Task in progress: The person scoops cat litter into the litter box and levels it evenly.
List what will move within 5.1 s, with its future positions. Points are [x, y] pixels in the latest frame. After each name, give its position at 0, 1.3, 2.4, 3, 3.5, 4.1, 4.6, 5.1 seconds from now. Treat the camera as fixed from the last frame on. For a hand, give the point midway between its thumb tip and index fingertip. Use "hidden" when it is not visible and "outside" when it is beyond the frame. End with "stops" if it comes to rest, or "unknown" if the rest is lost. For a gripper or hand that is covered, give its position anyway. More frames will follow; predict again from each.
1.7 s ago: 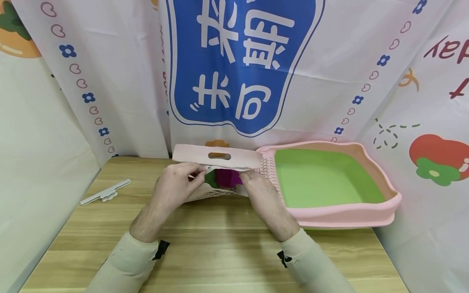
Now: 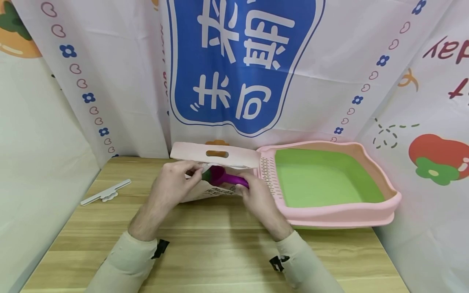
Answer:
purple plastic scoop: [224, 177] [201, 169] [227, 162] [238, 162] [248, 163] [258, 164] [264, 165] [280, 160]
white and pink cat litter bag: [210, 173] [185, 172] [193, 170] stops
left hand: [195, 170] [174, 162] stops
right hand: [230, 183] [208, 173] [244, 164] [258, 163] [270, 163] [279, 163] [287, 165] [303, 162]

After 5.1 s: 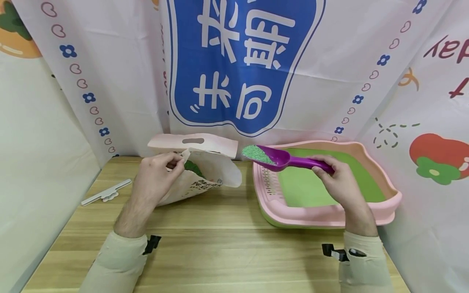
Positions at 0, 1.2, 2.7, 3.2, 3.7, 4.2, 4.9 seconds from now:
purple plastic scoop: [281, 160] [308, 158] [318, 169] stops
left hand: [176, 161] [176, 161] [177, 160] [178, 161] [182, 160] [182, 157] [179, 150]
right hand: [303, 162] [328, 162] [333, 169] stops

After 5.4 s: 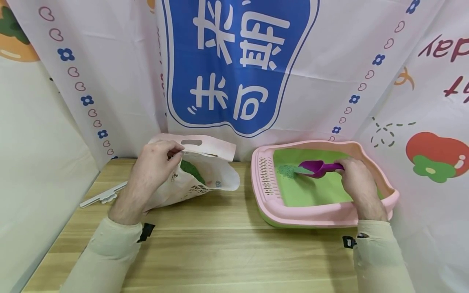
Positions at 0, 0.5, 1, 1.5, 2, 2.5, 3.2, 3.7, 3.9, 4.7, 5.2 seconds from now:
purple plastic scoop: [317, 168] [316, 166] [310, 164] [302, 161] [295, 159] [285, 164] [261, 174] [250, 175] [246, 176] [234, 180] [226, 180]
white and pink cat litter bag: [188, 172] [188, 172] [188, 172] [189, 173] [195, 172] [201, 173] [204, 174] stops
left hand: [176, 151] [175, 152] [175, 153] [176, 154] [184, 157] [195, 160] [201, 168] stops
right hand: [329, 167] [328, 166] [325, 164] [322, 163] [319, 162] [310, 165] [282, 173] [265, 174] [259, 176] [243, 181] [235, 176]

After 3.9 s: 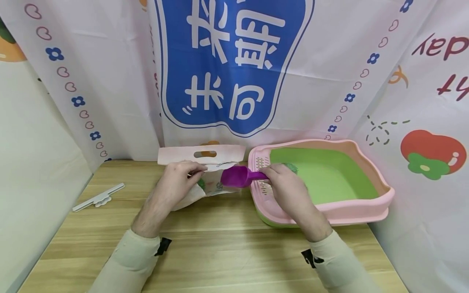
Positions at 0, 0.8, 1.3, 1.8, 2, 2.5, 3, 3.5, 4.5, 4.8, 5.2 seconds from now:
purple plastic scoop: [243, 177] [231, 181] [223, 181] [216, 179] [213, 178] [207, 177] [205, 178] [205, 182] [207, 172] [212, 172] [220, 168]
left hand: [199, 171] [198, 171] [198, 171] [198, 171] [197, 170] [196, 168] [195, 167] [194, 166] [189, 163] stops
right hand: [256, 176] [240, 181] [232, 177] [224, 175] [221, 176] [214, 181] [212, 184] [199, 184] [218, 175] [225, 173] [235, 170]

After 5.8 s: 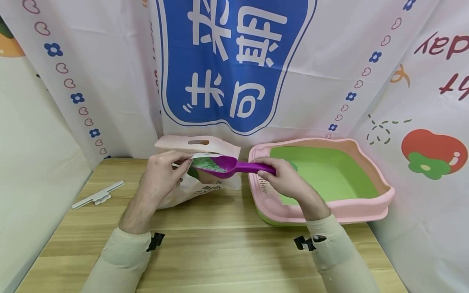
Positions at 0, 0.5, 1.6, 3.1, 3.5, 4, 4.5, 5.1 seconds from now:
purple plastic scoop: [230, 166] [236, 168] [255, 170] [275, 157] [282, 154] [292, 152] [301, 153] [307, 156]
right hand: [247, 169] [257, 172] [277, 173] [296, 164] [301, 161] [309, 160] [315, 160] [321, 162]

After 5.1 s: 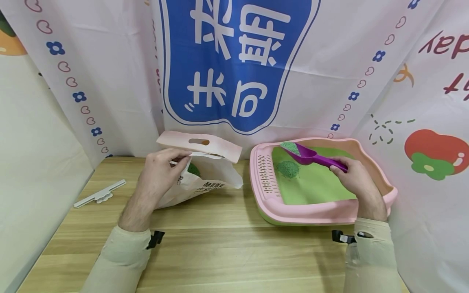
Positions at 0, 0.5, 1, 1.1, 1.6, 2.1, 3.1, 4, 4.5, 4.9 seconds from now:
purple plastic scoop: [309, 156] [311, 159] [313, 163] [314, 164] [318, 167] [320, 168] stops
right hand: [323, 162] [325, 168] [326, 170] [327, 170] [329, 171] [330, 171] [330, 171] [332, 171] stops

